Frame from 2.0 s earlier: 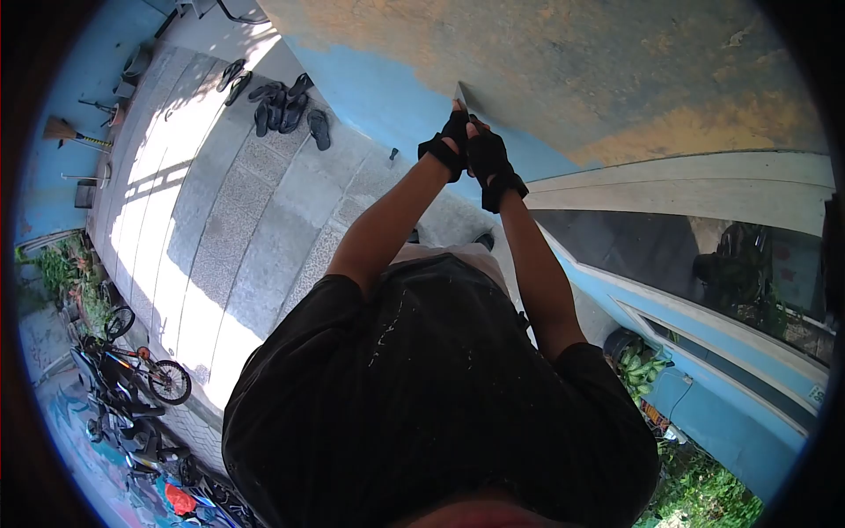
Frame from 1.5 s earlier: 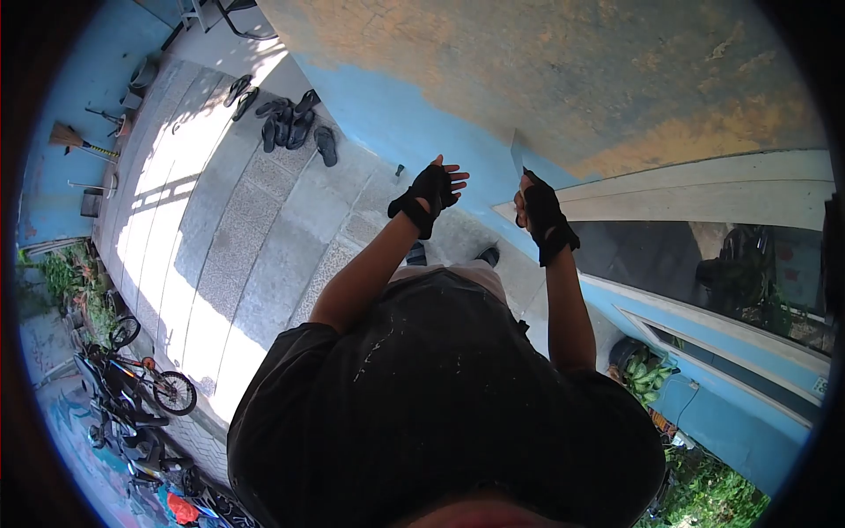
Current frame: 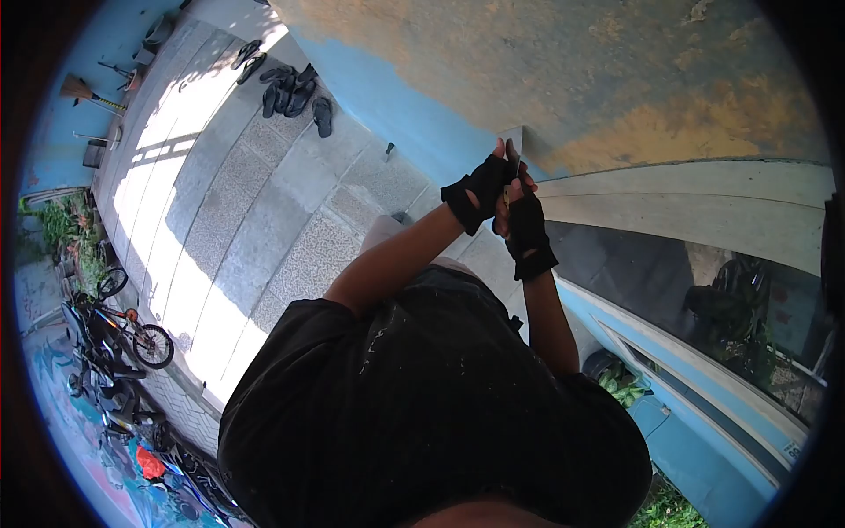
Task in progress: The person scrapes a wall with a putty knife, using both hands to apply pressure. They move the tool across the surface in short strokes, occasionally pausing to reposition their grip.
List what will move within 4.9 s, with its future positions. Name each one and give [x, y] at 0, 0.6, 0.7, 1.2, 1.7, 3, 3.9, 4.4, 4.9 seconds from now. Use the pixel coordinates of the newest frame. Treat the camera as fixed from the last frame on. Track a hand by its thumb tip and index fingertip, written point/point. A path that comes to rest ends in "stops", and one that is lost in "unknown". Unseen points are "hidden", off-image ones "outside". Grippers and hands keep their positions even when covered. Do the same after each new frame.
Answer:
metal putty knife: [512, 153] [507, 151] [508, 150] [508, 151] [507, 152] [484, 139] [483, 138] [486, 142] [470, 134]
left hand: [495, 141]/[522, 170] [491, 139]/[507, 169] [493, 140]/[511, 169] [496, 141]/[511, 161] [492, 138]/[507, 156] [477, 129]/[484, 159] [476, 122]/[481, 153] [471, 123]/[478, 154] [464, 118]/[467, 150]
right hand: [518, 179]/[503, 194] [505, 175]/[490, 177] [508, 175]/[494, 183] [511, 174]/[500, 201] [516, 170]/[497, 198] [490, 168]/[486, 192] [487, 162]/[482, 185] [486, 163]/[477, 190] [474, 157]/[467, 182]

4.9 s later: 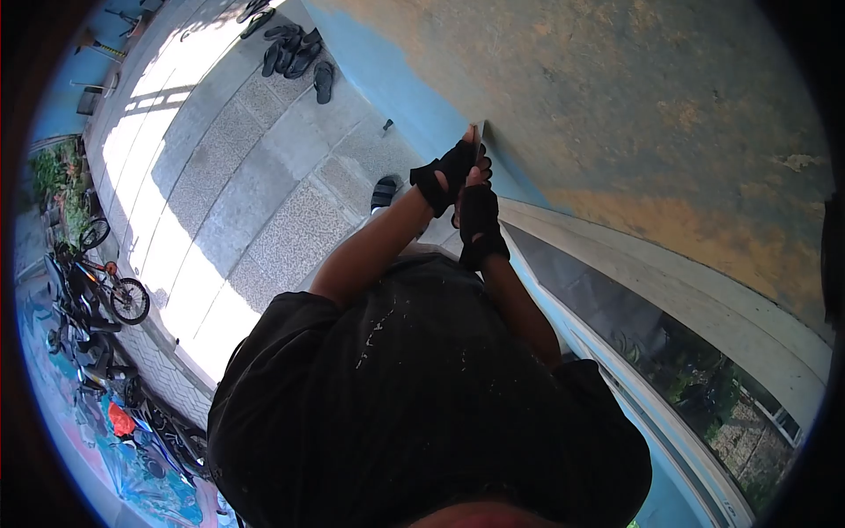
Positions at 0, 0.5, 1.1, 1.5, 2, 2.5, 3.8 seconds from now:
left hand: [473, 126]/[470, 161] [478, 129]/[472, 164] [478, 125]/[475, 160] [477, 136]/[485, 164] [470, 126]/[468, 156] [466, 120]/[463, 154] [462, 113]/[461, 149]
right hand: [477, 170]/[464, 194] [478, 170]/[467, 196] [478, 168]/[459, 190] [494, 177]/[473, 203] [473, 165]/[458, 189] [469, 162]/[457, 188] [470, 156]/[458, 179]

